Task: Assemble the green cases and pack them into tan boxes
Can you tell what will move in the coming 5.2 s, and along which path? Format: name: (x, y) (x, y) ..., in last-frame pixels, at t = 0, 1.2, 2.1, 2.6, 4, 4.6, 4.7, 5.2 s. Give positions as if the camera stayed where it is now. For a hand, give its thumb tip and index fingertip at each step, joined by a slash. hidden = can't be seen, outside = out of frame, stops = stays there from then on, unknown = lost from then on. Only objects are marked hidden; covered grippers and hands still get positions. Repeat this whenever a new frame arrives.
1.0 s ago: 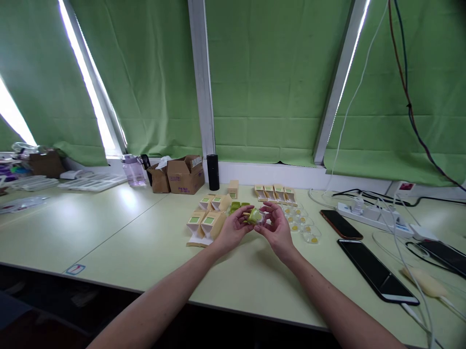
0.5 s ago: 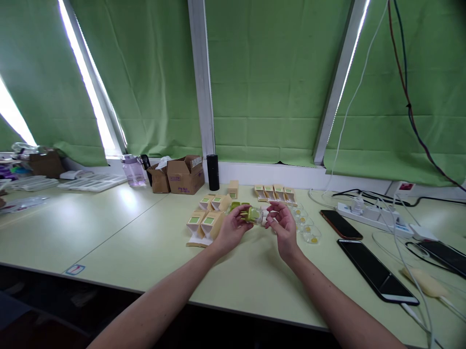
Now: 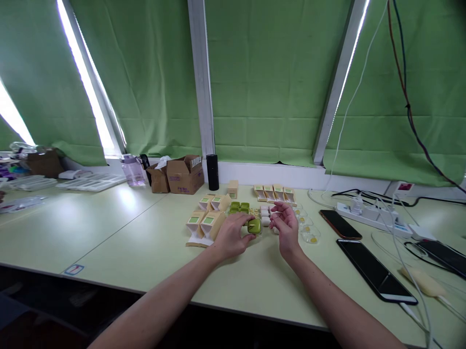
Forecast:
small tan box: (258, 193) (258, 193) (258, 193) (260, 190) (274, 194) (264, 209) (263, 216) (259, 223)
left hand: (253, 236)/(255, 220) (255, 232)/(254, 218) (257, 210)/(262, 205) (256, 207)/(262, 200) (239, 233)/(252, 223) (249, 213)/(252, 200) (246, 214)/(250, 205) (243, 220)/(249, 215)
right hand: (272, 213)/(275, 204) (273, 211)/(275, 207) (276, 212)/(275, 209) (275, 212)/(275, 209) (269, 206)/(270, 196) (269, 220)/(265, 206) (268, 221)/(263, 209) (273, 209)/(269, 202)

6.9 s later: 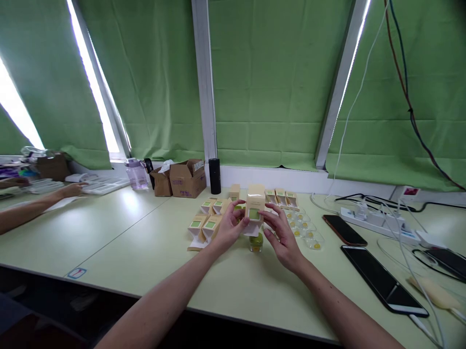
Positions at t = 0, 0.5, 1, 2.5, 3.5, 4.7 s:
small tan box: (255, 207) (256, 208) (256, 212) (258, 216) (261, 217) (258, 213)
left hand: (249, 218)/(245, 203) (252, 224)/(247, 202) (252, 223)/(251, 206) (252, 225)/(254, 212) (252, 238)/(256, 206) (254, 228)/(252, 206)

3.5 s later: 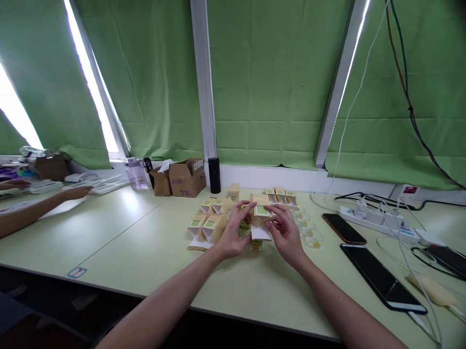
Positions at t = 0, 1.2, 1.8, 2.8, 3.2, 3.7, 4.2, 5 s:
small tan box: (261, 215) (258, 211) (256, 213) (257, 212) (257, 212) (257, 210) (255, 204) (249, 205)
left hand: (252, 236)/(256, 205) (254, 227)/(252, 205) (253, 225)/(250, 205) (256, 223)/(251, 208) (255, 222)/(251, 209) (254, 221)/(251, 210) (252, 221)/(250, 205) (250, 215)/(243, 201)

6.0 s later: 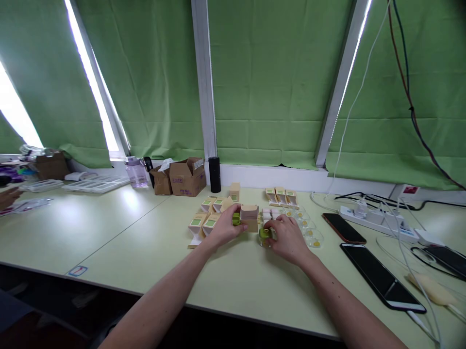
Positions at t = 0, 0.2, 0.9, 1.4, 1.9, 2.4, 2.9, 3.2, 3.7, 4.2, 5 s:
clear case with green lid: (265, 236) (268, 235) (269, 235) (269, 235) (269, 236) (269, 234) (265, 212) (263, 216) (263, 221) (258, 230) (257, 237)
small tan box: (249, 219) (253, 228) (254, 236) (253, 238) (254, 238) (253, 238) (257, 242) stops
left hand: (246, 226)/(246, 211) (248, 234)/(248, 219) (251, 231)/(252, 234) (251, 220)/(258, 219) (242, 227)/(255, 209) (240, 231)/(252, 209) (244, 235)/(255, 211) stops
right hand: (270, 239)/(265, 232) (272, 238)/(268, 232) (273, 238)/(268, 233) (273, 237)/(268, 233) (273, 238)/(268, 233) (273, 237)/(269, 231) (270, 217)/(269, 205) (267, 222)/(263, 209) (268, 225)/(262, 215) (265, 235)/(261, 226) (261, 231)/(259, 235)

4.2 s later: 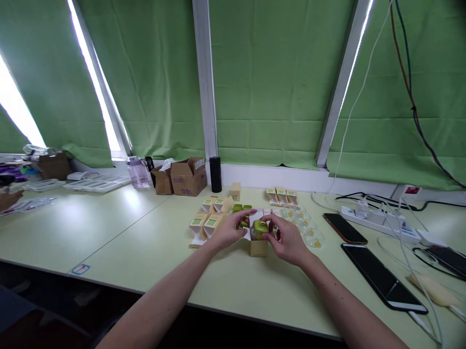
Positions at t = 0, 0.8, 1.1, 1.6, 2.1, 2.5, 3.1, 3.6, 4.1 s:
clear case with green lid: (259, 230) (258, 236) (258, 238) (257, 239) (258, 239) (258, 239) (258, 239) (258, 239) hidden
left hand: (245, 235)/(256, 212) (246, 235)/(257, 212) (246, 235)/(257, 212) (246, 235)/(257, 212) (243, 231)/(257, 212) (249, 230)/(258, 212) (255, 231)/(256, 216) stops
right hand: (265, 234)/(262, 225) (262, 230)/(259, 234) (261, 231)/(259, 236) (261, 230)/(258, 235) (273, 218)/(270, 217) (268, 222)/(268, 218) (268, 227)/(268, 218) (265, 229)/(266, 218) (261, 232)/(263, 220)

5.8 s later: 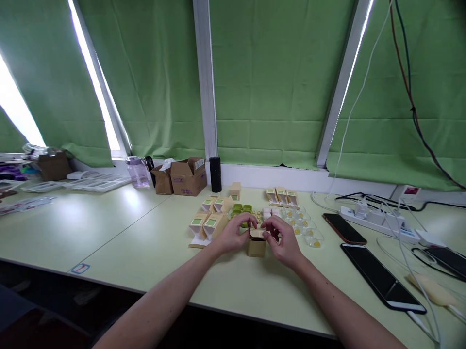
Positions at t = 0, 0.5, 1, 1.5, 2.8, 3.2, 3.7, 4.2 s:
left hand: (250, 233)/(256, 229) (253, 231)/(252, 233) (253, 233)/(250, 235) (251, 235)/(248, 239) (249, 222)/(247, 231) (249, 224)/(242, 235) (248, 224)/(251, 230) (248, 225)/(246, 234)
right hand: (262, 233)/(262, 231) (264, 234)/(264, 235) (265, 236)/(264, 237) (266, 237)/(265, 241) (268, 244)/(262, 234) (272, 235)/(264, 224) (266, 244)/(259, 232) (273, 234)/(265, 224)

